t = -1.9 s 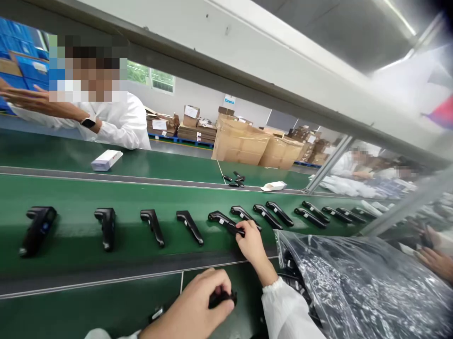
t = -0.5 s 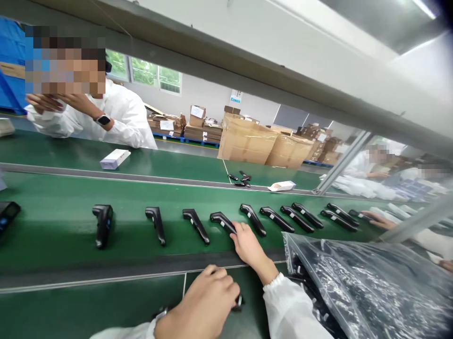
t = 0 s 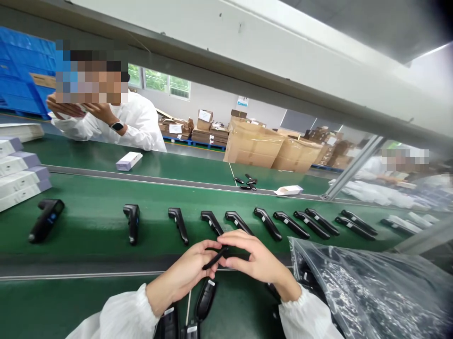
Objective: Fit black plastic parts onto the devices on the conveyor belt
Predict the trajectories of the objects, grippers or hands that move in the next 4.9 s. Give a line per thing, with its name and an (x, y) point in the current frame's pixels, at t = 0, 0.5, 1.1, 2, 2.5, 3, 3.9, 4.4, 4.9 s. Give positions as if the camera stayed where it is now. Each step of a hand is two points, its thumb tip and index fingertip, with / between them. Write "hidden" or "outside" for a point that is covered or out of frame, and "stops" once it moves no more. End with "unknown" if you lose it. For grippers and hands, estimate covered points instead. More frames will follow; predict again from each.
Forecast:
black plastic cover: (216, 258) (240, 235) hidden hidden hidden hidden hidden hidden hidden
black plastic cover: (206, 299) (205, 295) (212, 249) hidden hidden hidden hidden hidden hidden
black plastic cover: (168, 323) (168, 323) (168, 323) (188, 287) (203, 235) hidden hidden hidden hidden
left hand: (222, 254)/(223, 248) (216, 286)/(215, 279) (215, 243)/(211, 246) (188, 282)/(187, 286) (195, 319)/(203, 295) (192, 314)/(192, 309) unknown
right hand: (227, 261)/(219, 237) (236, 235)/(231, 226) (225, 235)/(224, 228) (224, 230)/(225, 217) (200, 240)/(198, 237) (207, 232)/(210, 223) (167, 239)/(165, 228) (180, 227)/(189, 211) outside/(318, 327)

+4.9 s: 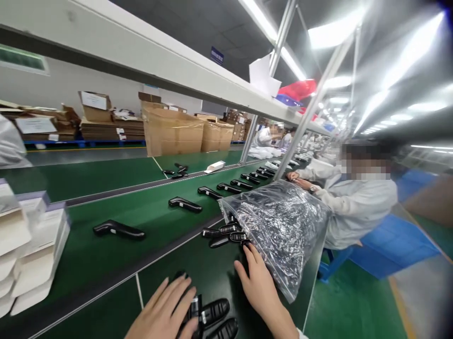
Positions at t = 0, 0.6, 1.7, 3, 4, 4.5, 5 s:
heap of black plastic covers: (234, 233) (248, 233) (234, 241) (211, 269) (150, 337) outside outside
left hand: (191, 330)/(202, 292) (255, 210)/(252, 198) (239, 216)/(240, 211) (181, 277)/(189, 253) unknown
right hand: (239, 261)/(242, 246) (260, 220)/(272, 214) (251, 218)/(253, 217) (209, 231)/(201, 228) (145, 283)/(127, 292) outside outside

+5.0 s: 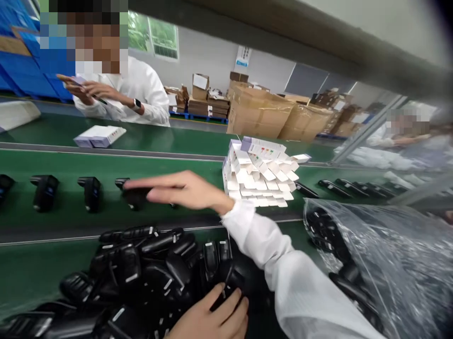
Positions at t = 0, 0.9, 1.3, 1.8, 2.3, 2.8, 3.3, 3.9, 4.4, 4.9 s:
heap of black plastic covers: (152, 282) (115, 274) stops
black plastic cover: hidden (206, 224) (208, 225) (218, 211) hidden hidden hidden hidden hidden hidden
black plastic cover: hidden hidden hidden hidden hidden (205, 245) (202, 228) (228, 199) hidden hidden
black plastic cover: hidden hidden hidden hidden hidden hidden hidden hidden (200, 219) (225, 198)
left hand: outside/(259, 331) (210, 222)/(212, 219) (210, 230)/(214, 224) (216, 227)/(212, 212) (235, 266)/(235, 256) (205, 232)/(215, 232) (196, 207)/(201, 205) (193, 225)/(202, 206) (203, 216)/(202, 208) (209, 230)/(201, 221)
right hand: (149, 202)/(128, 193) (227, 199)/(223, 190) (230, 195)/(230, 189) (218, 217)/(215, 213) (218, 197)/(217, 191) (214, 203)/(208, 204) (206, 223)/(201, 223) (226, 205)/(226, 192) (225, 192)/(232, 191) (219, 202)/(217, 199)

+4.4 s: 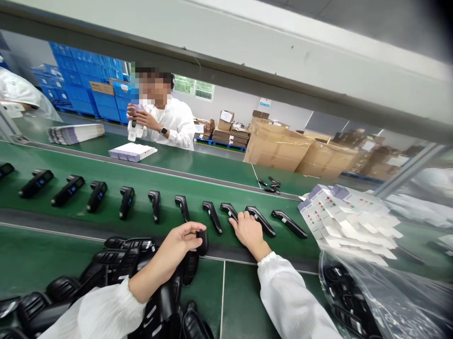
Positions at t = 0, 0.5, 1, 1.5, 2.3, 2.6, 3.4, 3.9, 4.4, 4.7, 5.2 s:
black plastic cover: (202, 242) (232, 225) hidden hidden hidden hidden hidden hidden hidden hidden hidden
black plastic cover: hidden (195, 258) (206, 243) (223, 223) hidden hidden hidden hidden hidden hidden hidden
black plastic cover: hidden hidden hidden hidden hidden (188, 260) (196, 221) hidden hidden hidden hidden
black plastic cover: hidden hidden hidden hidden hidden hidden hidden (191, 257) (197, 219) (207, 225) hidden
black plastic cover: hidden hidden hidden hidden hidden hidden hidden hidden hidden (186, 254) (193, 237)
left hand: (205, 239)/(206, 231) (208, 257)/(202, 245) (208, 245)/(203, 243) (202, 258)/(201, 251) (195, 261)/(196, 241) (184, 266)/(188, 262) (193, 228)/(189, 227) (189, 259)/(195, 255) (196, 223)/(187, 225) (189, 255)/(195, 236) (191, 240)/(193, 243)
right hand: (233, 219)/(241, 219) (225, 228)/(223, 225) (232, 219)/(235, 215) (221, 227)/(218, 219) (207, 230)/(206, 225) (217, 224)/(217, 210) (203, 225)/(204, 216) (217, 226)/(215, 216) (206, 224)/(206, 221) (208, 219)/(207, 220) (216, 219)/(216, 214)

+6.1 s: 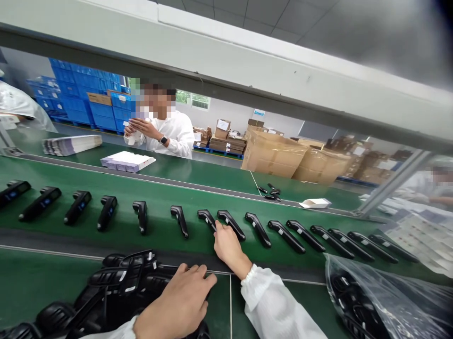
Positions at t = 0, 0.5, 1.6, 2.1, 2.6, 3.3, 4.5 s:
black plastic cover: hidden hidden (213, 261) (230, 229) hidden hidden hidden
black plastic cover: hidden hidden (181, 293) (202, 256) (209, 233) (223, 234) hidden
left hand: (203, 301)/(215, 289) (199, 299)/(212, 284) (179, 292)/(190, 280) (203, 248)/(208, 247) (212, 241)/(209, 250) (224, 326)/(227, 307) (199, 324)/(214, 318)
right hand: (218, 233)/(216, 220) (225, 229)/(223, 218) (220, 261)/(211, 250) (235, 236)/(231, 223) (237, 229)/(237, 218) (224, 237)/(222, 223) (219, 237)/(216, 225)

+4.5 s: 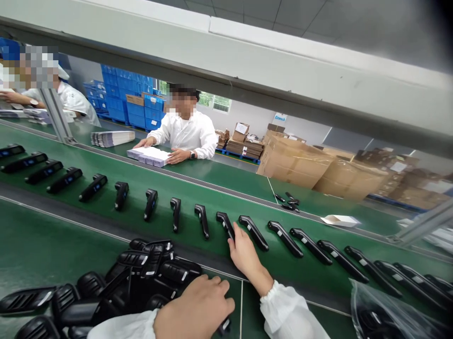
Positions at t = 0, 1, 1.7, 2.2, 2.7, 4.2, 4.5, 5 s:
black plastic cover: hidden hidden hidden hidden hidden (229, 269) (230, 270) (263, 243)
left hand: (210, 321)/(225, 320) (189, 276)/(203, 263) (196, 264)/(203, 266) (191, 253)/(204, 250) (219, 247)/(216, 242) (238, 260)/(233, 267) (241, 268)/(235, 268) (228, 263)/(232, 248)
right hand: (233, 239)/(230, 226) (225, 237)/(225, 229) outside unknown

